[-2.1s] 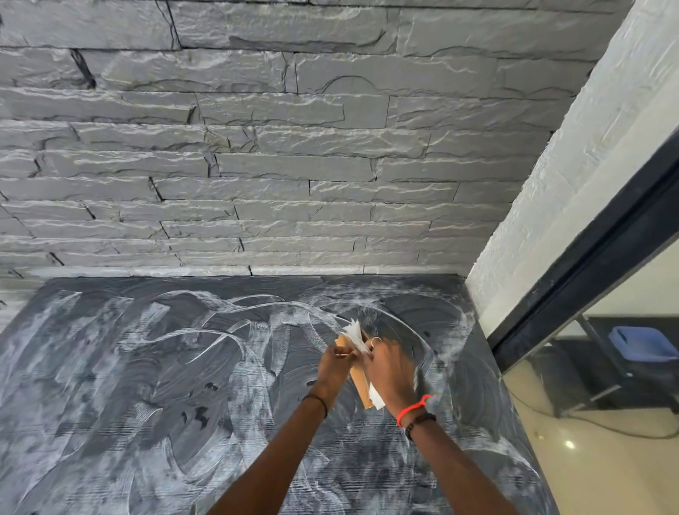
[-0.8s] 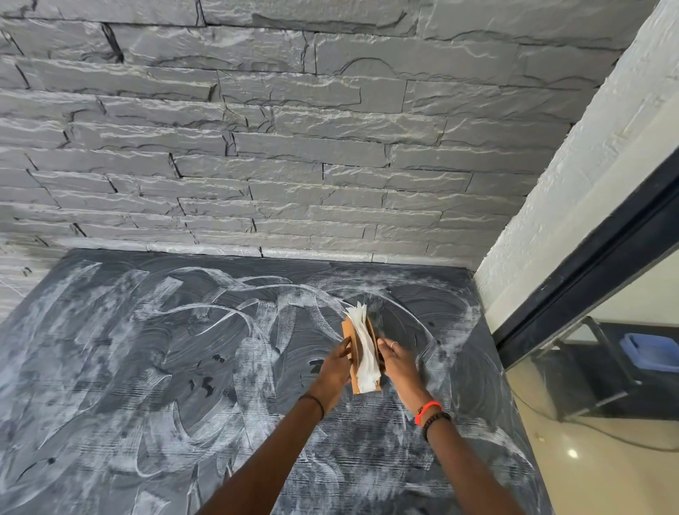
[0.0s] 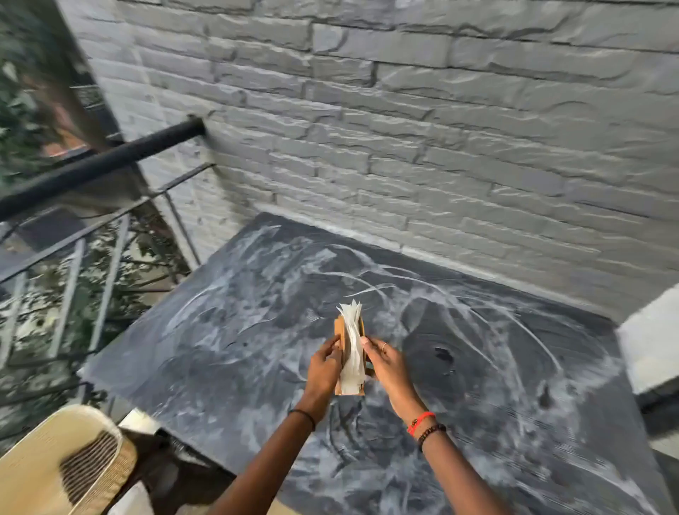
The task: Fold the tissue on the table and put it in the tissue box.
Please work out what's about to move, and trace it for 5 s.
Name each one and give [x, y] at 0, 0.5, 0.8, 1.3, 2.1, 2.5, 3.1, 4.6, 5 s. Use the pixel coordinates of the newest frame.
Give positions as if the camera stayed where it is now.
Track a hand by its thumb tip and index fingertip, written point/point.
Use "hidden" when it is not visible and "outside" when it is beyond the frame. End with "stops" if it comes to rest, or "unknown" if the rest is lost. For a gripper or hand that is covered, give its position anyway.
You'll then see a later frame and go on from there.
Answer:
wooden tissue holder with white tissues: [350, 353] [144, 453] outside [80, 509] [117, 471] [120, 472] [121, 484] stops
loose white tissue: [133, 502] [133, 502] [133, 502] [133, 502] [133, 502] [133, 502] outside outside [163, 507]
left hand: [338, 351]/[343, 340] [154, 443]/[165, 420] [91, 505]/[106, 477] outside/[117, 497] outside outside outside outside [134, 508]/[139, 494]
right hand: [362, 344]/[356, 344] [187, 428]/[195, 434] [126, 482]/[137, 500] [136, 484]/[130, 498] [155, 466]/[154, 473] [150, 468]/[155, 466] outside [129, 510]/outside [153, 493]/[156, 486]

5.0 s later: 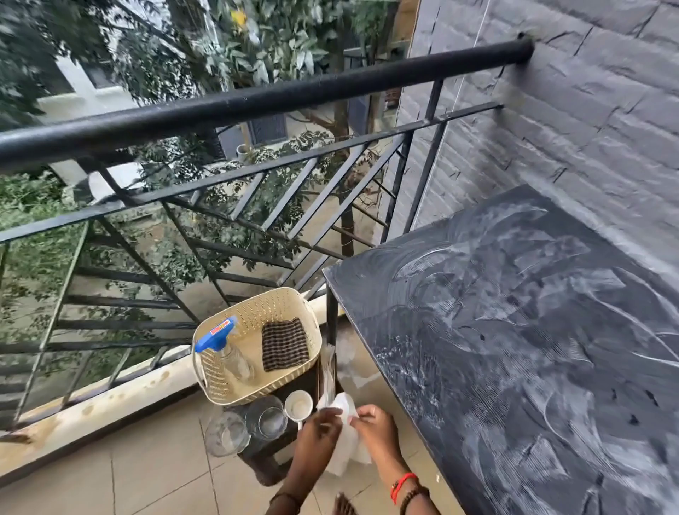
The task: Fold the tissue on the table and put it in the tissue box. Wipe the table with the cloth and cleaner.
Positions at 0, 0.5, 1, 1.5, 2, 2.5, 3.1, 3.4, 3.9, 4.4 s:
loose white tissue: [344, 433] [328, 376] [319, 387] [319, 394] [322, 393] hidden hidden hidden hidden hidden
left hand: [336, 426]/[341, 416] [313, 405]/[319, 395] [312, 408]/[315, 396] [307, 405]/[316, 398] [281, 391]/[284, 393] [245, 368]/[218, 361] [246, 341]/[220, 326] [247, 329]/[232, 317] [248, 336]/[236, 316] [247, 325]/[240, 314]
right hand: [349, 422]/[353, 418] [337, 382]/[338, 375] [323, 375]/[324, 378] [326, 380]/[324, 382] [322, 361]/[321, 367] [299, 339]/[295, 338] [291, 344]/[298, 336] [290, 339]/[305, 329] [291, 342]/[296, 342] [270, 340]/[277, 338]

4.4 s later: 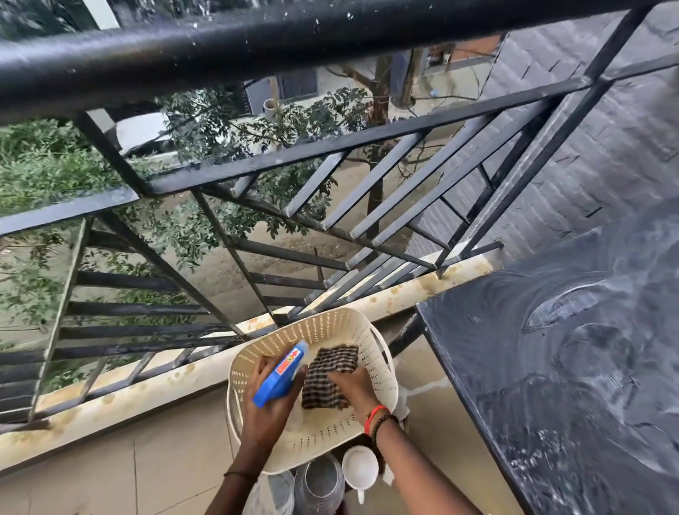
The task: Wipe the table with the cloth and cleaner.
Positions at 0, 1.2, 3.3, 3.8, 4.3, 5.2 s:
clear spray bottle with blue nozzle: [284, 396] [550, 383] outside [660, 431] outside [572, 347]
brown checkered cloth: [330, 377] outside outside outside outside outside
left hand: [305, 372]/[297, 359] [671, 296]/[651, 292] outside outside outside outside/[649, 279]
right hand: [326, 377]/[332, 371] outside outside unknown

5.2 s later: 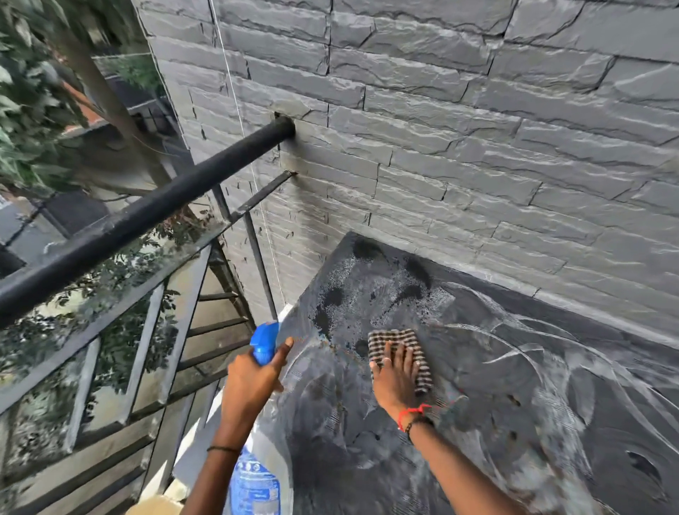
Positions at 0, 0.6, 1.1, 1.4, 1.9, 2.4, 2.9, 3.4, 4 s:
clear spray bottle with blue nozzle: [258, 446] [234, 403] [250, 385] [257, 363] [273, 342] [288, 340] [294, 321] [295, 306] [271, 310]
brown checkered cloth: [400, 359] [377, 360] [317, 338] [377, 318] [338, 331] [361, 277] [425, 275] [400, 280] [336, 264]
left hand: [285, 337]/[280, 365] [263, 313]/[259, 338] [276, 295]/[268, 322] [280, 280]/[273, 306] [300, 263]/[293, 286] [318, 267]/[309, 290] [319, 256]/[312, 278] [317, 244]/[307, 272] [294, 253]/[296, 265]
right hand: [375, 361]/[392, 341] [369, 378]/[362, 349] [310, 363]/[297, 334] [371, 332]/[363, 307] [332, 362]/[318, 333] [355, 295]/[346, 271] [410, 278]/[410, 264] [384, 290]/[387, 273] [325, 276]/[318, 261]

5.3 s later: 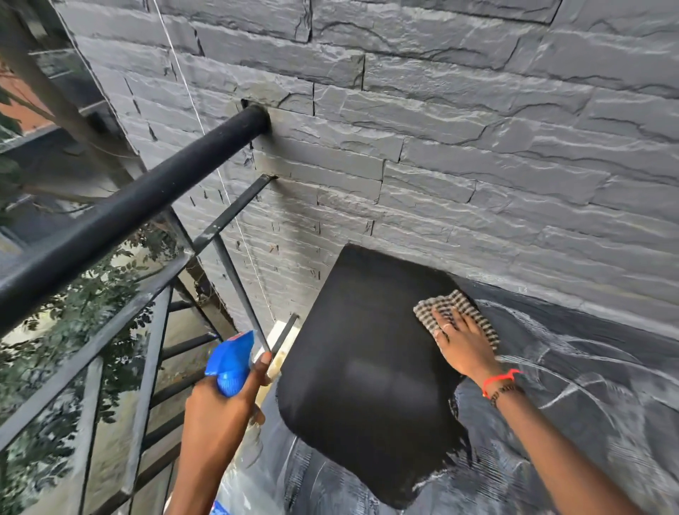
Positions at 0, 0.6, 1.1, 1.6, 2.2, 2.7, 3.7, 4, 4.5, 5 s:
clear spray bottle with blue nozzle: [236, 467] outside outside outside outside outside outside outside outside outside
brown checkered cloth: [455, 322] [377, 422] [370, 368] [439, 414] [434, 403] [435, 404] [430, 414] outside outside outside
left hand: [264, 350]/[270, 374] [268, 388]/[270, 417] [294, 407]/[293, 445] [291, 432]/[287, 470] [279, 492]/outside outside outside outside outside outside
right hand: [441, 330]/[440, 307] [367, 467]/[346, 426] [364, 395]/[346, 360] [439, 437]/[410, 397] [430, 423]/[406, 387] [432, 424]/[408, 387] [434, 441]/[401, 402] outside outside outside

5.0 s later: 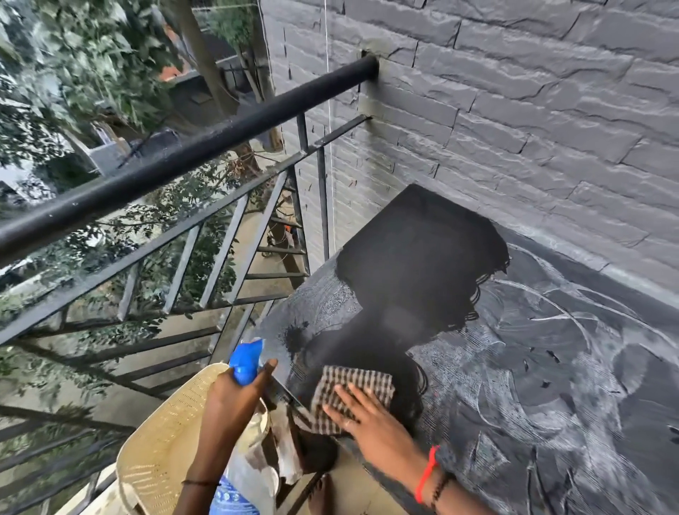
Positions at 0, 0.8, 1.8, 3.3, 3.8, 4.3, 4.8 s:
clear spray bottle with blue nozzle: [242, 457] [219, 386] [205, 384] [283, 396] [329, 453] [398, 483] outside
brown checkered cloth: [351, 398] [347, 345] [358, 255] [397, 392] outside outside outside
left hand: [271, 360]/[260, 391] [246, 301]/[233, 326] [236, 298]/[223, 320] [327, 310]/[305, 334] [390, 370]/[364, 387] [491, 406]/[451, 412] outside
right hand: [368, 426]/[325, 398] [364, 373]/[325, 341] [354, 268]/[338, 245] [388, 474]/[367, 421] outside outside outside

